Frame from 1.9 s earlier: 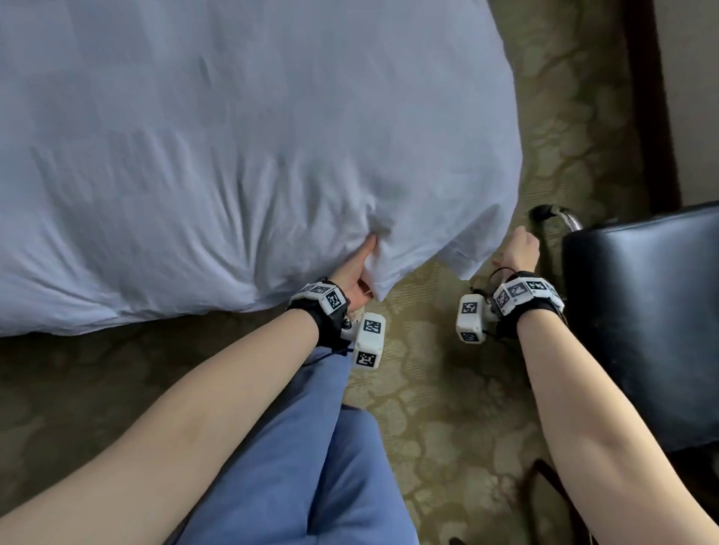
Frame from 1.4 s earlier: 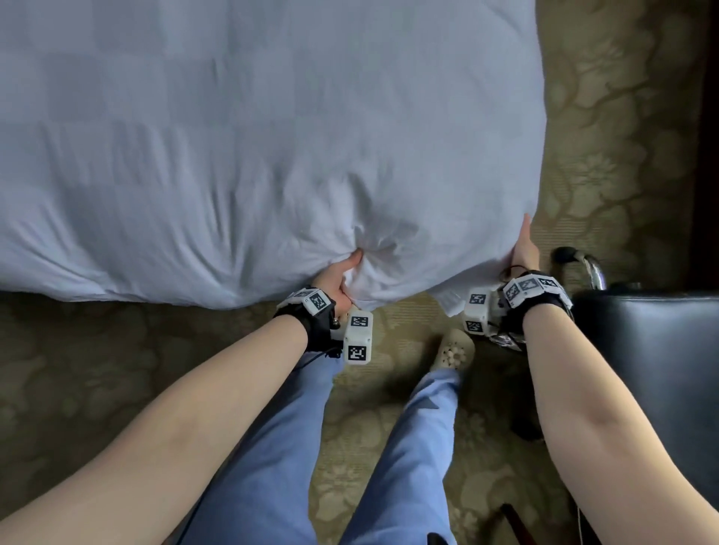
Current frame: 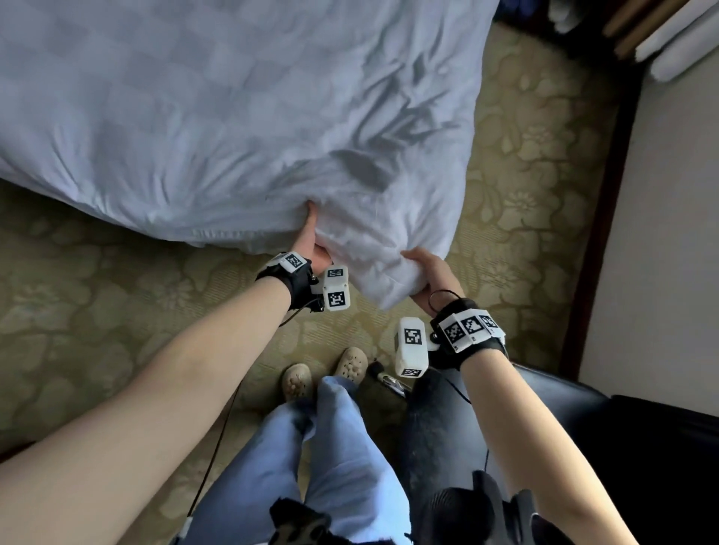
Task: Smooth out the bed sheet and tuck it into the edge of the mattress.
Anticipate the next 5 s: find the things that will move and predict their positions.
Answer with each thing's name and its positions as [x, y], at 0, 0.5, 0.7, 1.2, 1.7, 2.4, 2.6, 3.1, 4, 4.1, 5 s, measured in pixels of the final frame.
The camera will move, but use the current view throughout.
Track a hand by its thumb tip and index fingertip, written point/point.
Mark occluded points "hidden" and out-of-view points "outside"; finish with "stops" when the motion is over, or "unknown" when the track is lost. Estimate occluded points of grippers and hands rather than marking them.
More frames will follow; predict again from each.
white checkered bed sheet: [253, 112] [222, 106] [200, 100] [203, 121] [238, 174] [239, 64] [239, 64] [239, 64] [239, 64] [239, 64] [367, 79]
left hand: [313, 193]/[348, 225] [276, 190]/[302, 231] [282, 191]/[313, 216] [279, 225]/[301, 233] [284, 345]/[287, 347] [309, 245]/[310, 246] [341, 193]/[345, 194] [417, 127]/[426, 123] [396, 103]/[404, 109] [399, 116]/[412, 127] [406, 170]/[408, 174]
right hand: [393, 257]/[397, 263] [420, 267]/[418, 273] [423, 275]/[410, 277] [411, 295]/[414, 299] [394, 360]/[386, 362] [438, 277]/[432, 278] [469, 229]/[465, 227] [520, 131]/[522, 130] [464, 49]/[469, 54] [454, 52]/[462, 57] [447, 48]/[440, 83]

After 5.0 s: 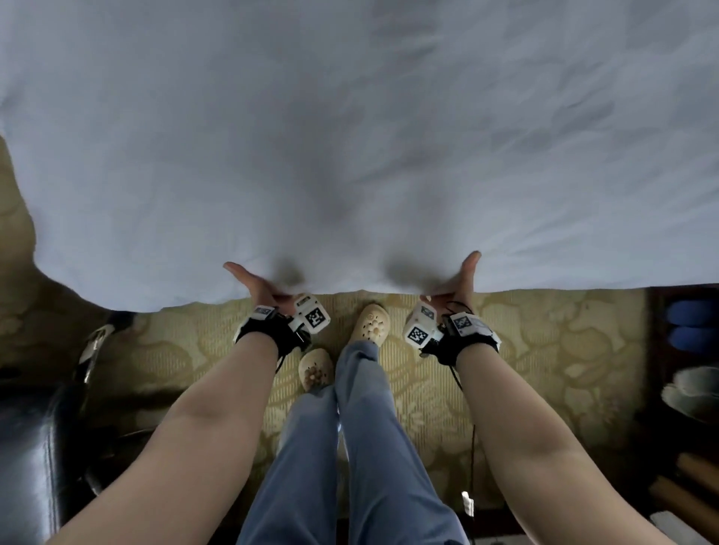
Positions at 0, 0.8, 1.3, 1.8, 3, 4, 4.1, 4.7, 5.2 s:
white checkered bed sheet: [359, 135] [379, 157] [421, 218] [471, 107] [471, 107] [516, 177] [524, 181] [580, 198] [686, 200]
left hand: [226, 257]/[274, 265] [178, 308]/[227, 324] [225, 353]/[247, 353] [403, 402]/[405, 404] [630, 251]/[559, 280] [606, 286]/[596, 283] [621, 288]/[611, 284] [656, 324]/[633, 313] [662, 327]/[638, 322]
right hand: [470, 243]/[442, 258] [504, 299]/[470, 313] [486, 368]/[464, 373] [585, 382]/[584, 383] outside/[695, 282] outside/[668, 266] outside/[682, 268] outside outside

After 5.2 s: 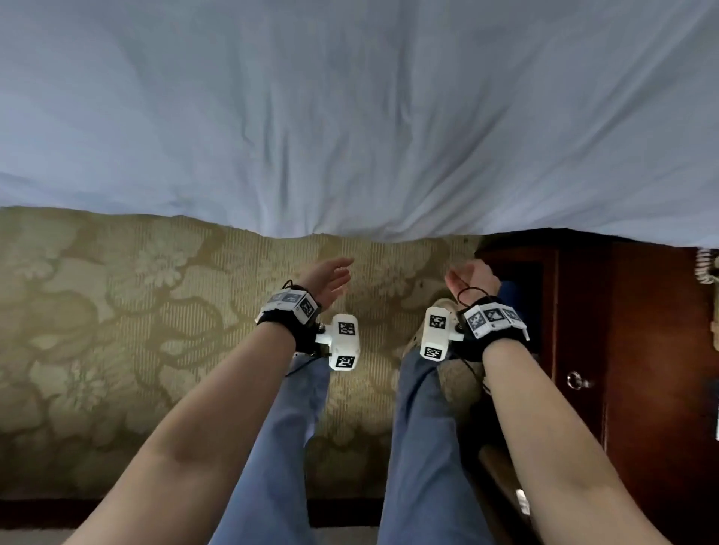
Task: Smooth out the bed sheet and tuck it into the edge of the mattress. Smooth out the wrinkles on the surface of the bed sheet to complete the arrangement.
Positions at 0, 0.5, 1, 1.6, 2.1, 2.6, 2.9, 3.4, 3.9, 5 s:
white checkered bed sheet: [359, 112] [469, 125] [499, 124] [593, 102] [613, 104] outside outside outside outside outside
left hand: [353, 264]/[351, 264] [472, 205]/[470, 211] [494, 214]/[492, 223] [612, 201]/[618, 216] [570, 275]/[579, 273] outside outside outside outside outside
right hand: [463, 266]/[462, 265] [587, 202]/[568, 223] [605, 179]/[560, 195] outside [679, 243]/[687, 243] outside outside outside outside outside

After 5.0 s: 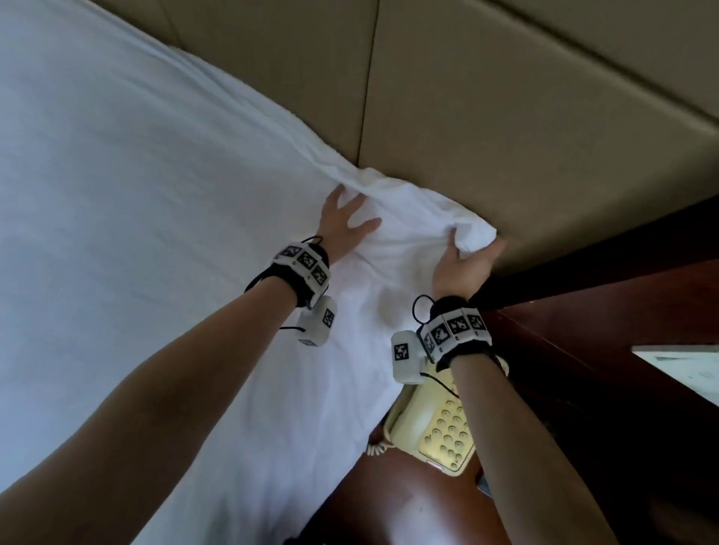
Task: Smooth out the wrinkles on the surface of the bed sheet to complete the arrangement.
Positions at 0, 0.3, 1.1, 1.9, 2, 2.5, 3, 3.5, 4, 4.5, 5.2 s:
white checkered bed sheet: [169, 242] [194, 253] [210, 294] [200, 315] [198, 317] [201, 318] [182, 347] [151, 397] outside outside outside
left hand: [378, 219]/[360, 194] [356, 253]/[365, 214] [361, 341]/[361, 294] [341, 391]/[365, 349] [336, 397]/[360, 358] [329, 399]/[329, 389] [284, 451]/[314, 422] [271, 513]/[267, 518] outside/[3, 502] outside outside
right hand: [458, 223]/[488, 230] [406, 285]/[443, 267] [394, 297]/[395, 290] [384, 307]/[375, 309] [375, 293]/[366, 301] [381, 282]/[370, 302] [370, 283]/[389, 247] [337, 312]/[360, 269] [153, 366]/[171, 309] outside [29, 224]/[4, 171]

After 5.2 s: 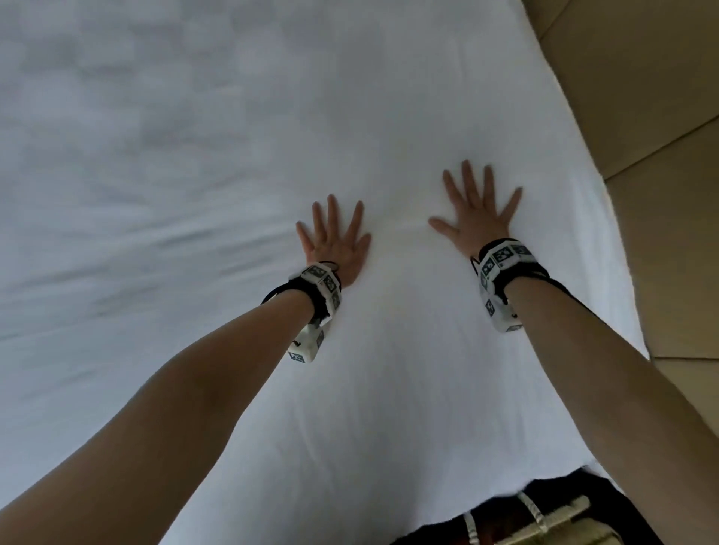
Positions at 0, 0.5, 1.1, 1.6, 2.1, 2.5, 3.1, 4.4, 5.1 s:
white checkered bed sheet: [281, 236] [362, 225] [354, 247] [373, 264] [359, 269] [360, 261] [348, 274] outside outside
left hand: [370, 235]/[360, 204] [490, 230]/[492, 197] [430, 332]/[420, 292] [526, 374]/[534, 343] [523, 358]/[540, 328] [517, 319]/[537, 286] [514, 414]/[519, 375] outside outside
right hand: [429, 220]/[446, 177] [559, 238]/[583, 216] [445, 350]/[448, 303] [575, 336]/[605, 311] [603, 331]/[590, 327] [582, 327]/[587, 309] [572, 362]/[584, 339] [158, 536]/[180, 466] outside

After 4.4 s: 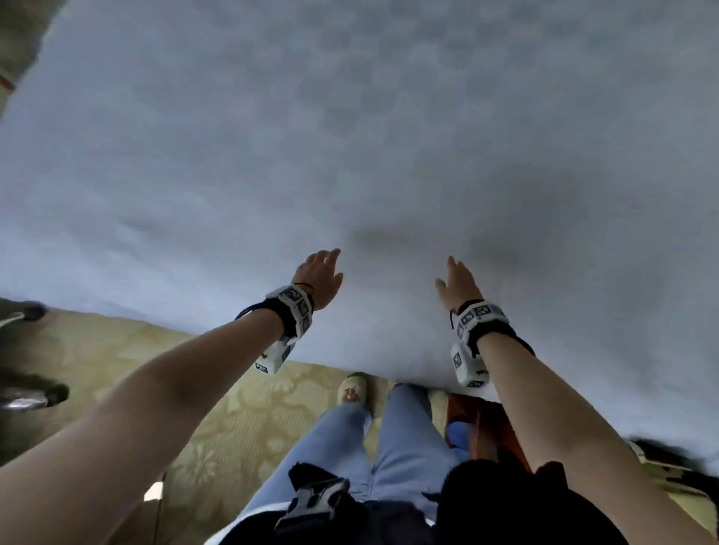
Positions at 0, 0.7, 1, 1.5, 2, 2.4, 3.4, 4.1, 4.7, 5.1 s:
white checkered bed sheet: [371, 169] [371, 169] [371, 169] [219, 185] [199, 197] [174, 173] [208, 171] [200, 164] [233, 141] [233, 141]
left hand: [340, 272]/[337, 247] [147, 281]/[127, 262] [102, 260]/[79, 241] [139, 210]/[127, 191] [77, 278]/[59, 271] [32, 232]/[16, 221] outside outside outside outside
right hand: [439, 279]/[451, 258] [256, 229]/[257, 206] [196, 235]/[199, 213] [181, 173]/[176, 151] [119, 273]/[106, 257] [68, 205]/[63, 182] [46, 171]/[57, 154] outside outside outside

